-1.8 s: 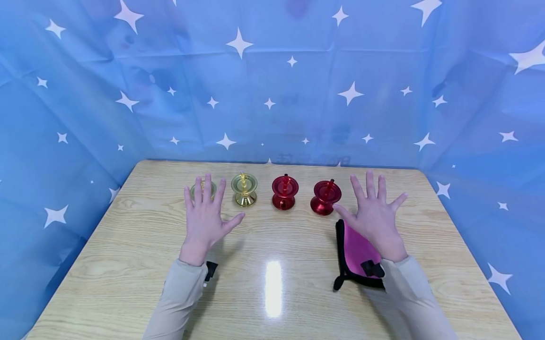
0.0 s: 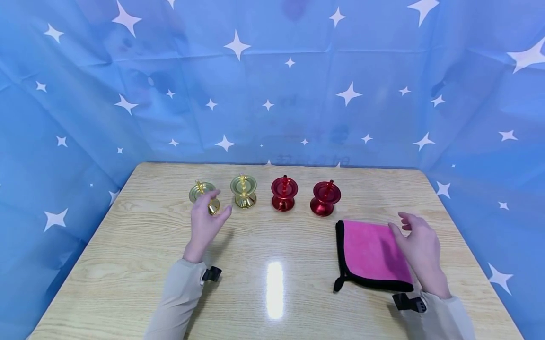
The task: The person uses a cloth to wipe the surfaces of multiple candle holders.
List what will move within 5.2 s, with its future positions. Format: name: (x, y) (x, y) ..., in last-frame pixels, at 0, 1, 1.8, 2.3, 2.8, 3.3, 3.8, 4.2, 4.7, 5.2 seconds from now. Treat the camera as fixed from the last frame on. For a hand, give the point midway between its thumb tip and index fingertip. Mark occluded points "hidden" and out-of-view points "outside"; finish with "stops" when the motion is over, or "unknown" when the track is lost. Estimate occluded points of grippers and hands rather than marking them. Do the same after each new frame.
left hand: (231, 200) (264, 200) (282, 200) (300, 205) (322, 214) (330, 209) (331, 203) (329, 202) (332, 203) (333, 207)
right hand: (402, 220) (406, 231) (404, 232) (403, 234) (401, 236) (401, 236) (398, 238) (395, 238) (395, 236) (401, 228)

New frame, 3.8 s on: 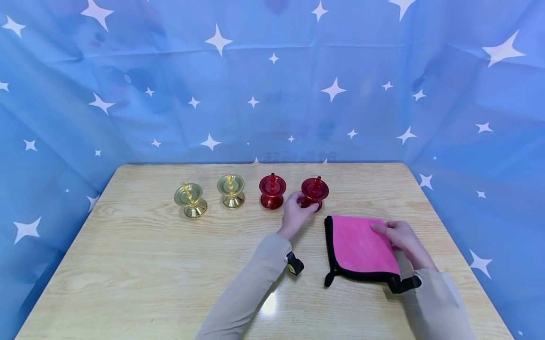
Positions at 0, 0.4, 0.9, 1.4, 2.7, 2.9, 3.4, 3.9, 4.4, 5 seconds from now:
red candle holder: (314, 193) (314, 193) (314, 192) (315, 196) (308, 198) (305, 196) (300, 194) (302, 196) (304, 197) (295, 192)
pink cloth with black trim: (361, 247) (361, 247) (361, 247) (362, 245) (348, 215) (341, 215) (328, 206) (325, 203) (324, 199) (335, 193)
left hand: (319, 199) (317, 199) (321, 199) (321, 203) (312, 204) (309, 202) (301, 199) (302, 200) (304, 200) (294, 197)
right hand: (385, 231) (382, 231) (382, 229) (388, 222) (376, 191) (368, 189) (348, 197) (333, 198) (336, 193) (351, 191)

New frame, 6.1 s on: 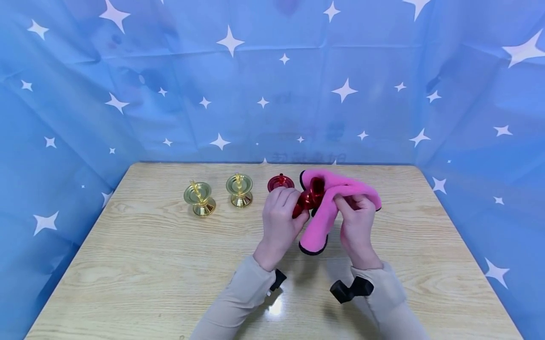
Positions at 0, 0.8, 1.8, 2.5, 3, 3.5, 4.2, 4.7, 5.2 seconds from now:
red candle holder: (310, 196) (305, 196) (300, 193) (297, 190) (300, 193) (304, 196) (303, 202) stops
pink cloth with black trim: (330, 201) (332, 202) (339, 204) (320, 199) (321, 211) (328, 213) (327, 217) (326, 219) (317, 241)
left hand: (309, 201) (304, 200) (300, 195) (301, 193) (302, 194) (304, 198) (306, 204) (304, 203) (301, 202)
right hand: (342, 192) (340, 203) (351, 204) (331, 204) (341, 195) (334, 195) (336, 198) (336, 192) (331, 205)

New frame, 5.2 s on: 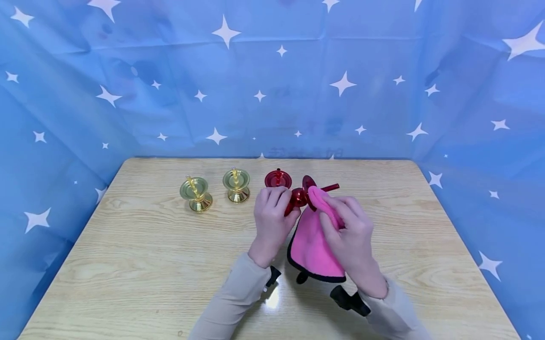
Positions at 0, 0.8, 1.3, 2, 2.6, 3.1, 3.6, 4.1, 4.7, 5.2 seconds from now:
red candle holder: (301, 196) (302, 201) (300, 199) (303, 192) (314, 200) (310, 187) (314, 188) (315, 185) (319, 183) (318, 181)
pink cloth with black trim: (315, 237) (330, 220) (326, 220) (308, 237) (313, 245) (314, 239) (321, 239) stops
left hand: (299, 198) (302, 204) (301, 202) (309, 202) (318, 205) (315, 193) (317, 204) (310, 203) (310, 203) (307, 197)
right hand: (329, 202) (341, 194) (334, 195) (327, 198) (333, 200) (332, 201) (337, 199) stops

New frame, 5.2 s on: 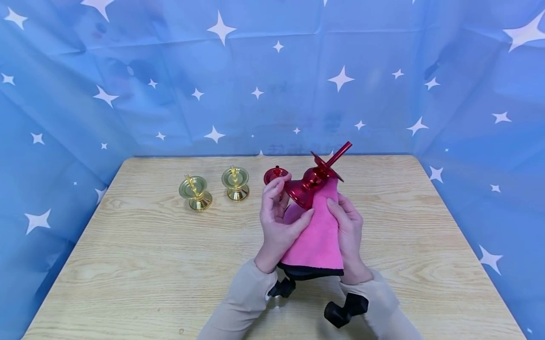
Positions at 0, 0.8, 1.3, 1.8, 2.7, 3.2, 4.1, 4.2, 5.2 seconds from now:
red candle holder: (315, 178) (311, 175) (302, 176) (314, 180) (307, 176) (298, 174) (297, 171) (294, 168) (302, 175)
pink cloth with black trim: (317, 235) (313, 235) (318, 219) (311, 226) (315, 220) (304, 236) (308, 225) (309, 227) (310, 232)
left hand: (304, 195) (302, 192) (293, 191) (299, 197) (302, 199) (288, 194) (287, 188) (284, 186) (300, 189)
right hand: (337, 194) (329, 195) (317, 203) (317, 193) (310, 195) (313, 201) (310, 189) (312, 192) (331, 201)

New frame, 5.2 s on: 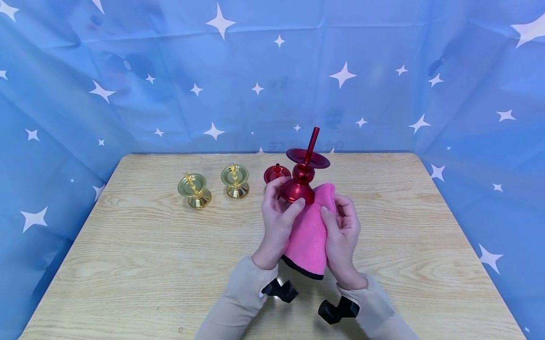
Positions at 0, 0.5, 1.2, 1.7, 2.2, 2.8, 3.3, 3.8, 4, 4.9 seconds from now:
red candle holder: (303, 174) (289, 184) (308, 178) (325, 175) (326, 176) (326, 179) (322, 182) stops
pink cloth with black trim: (311, 232) (309, 235) (330, 229) (355, 230) (368, 233) stops
left hand: (302, 188) (304, 184) (318, 184) (334, 179) (337, 181) (335, 185) (331, 188) (330, 188) (329, 189) (321, 194)
right hand: (333, 201) (328, 203) (347, 202) (373, 203) (385, 207) (390, 209) stops

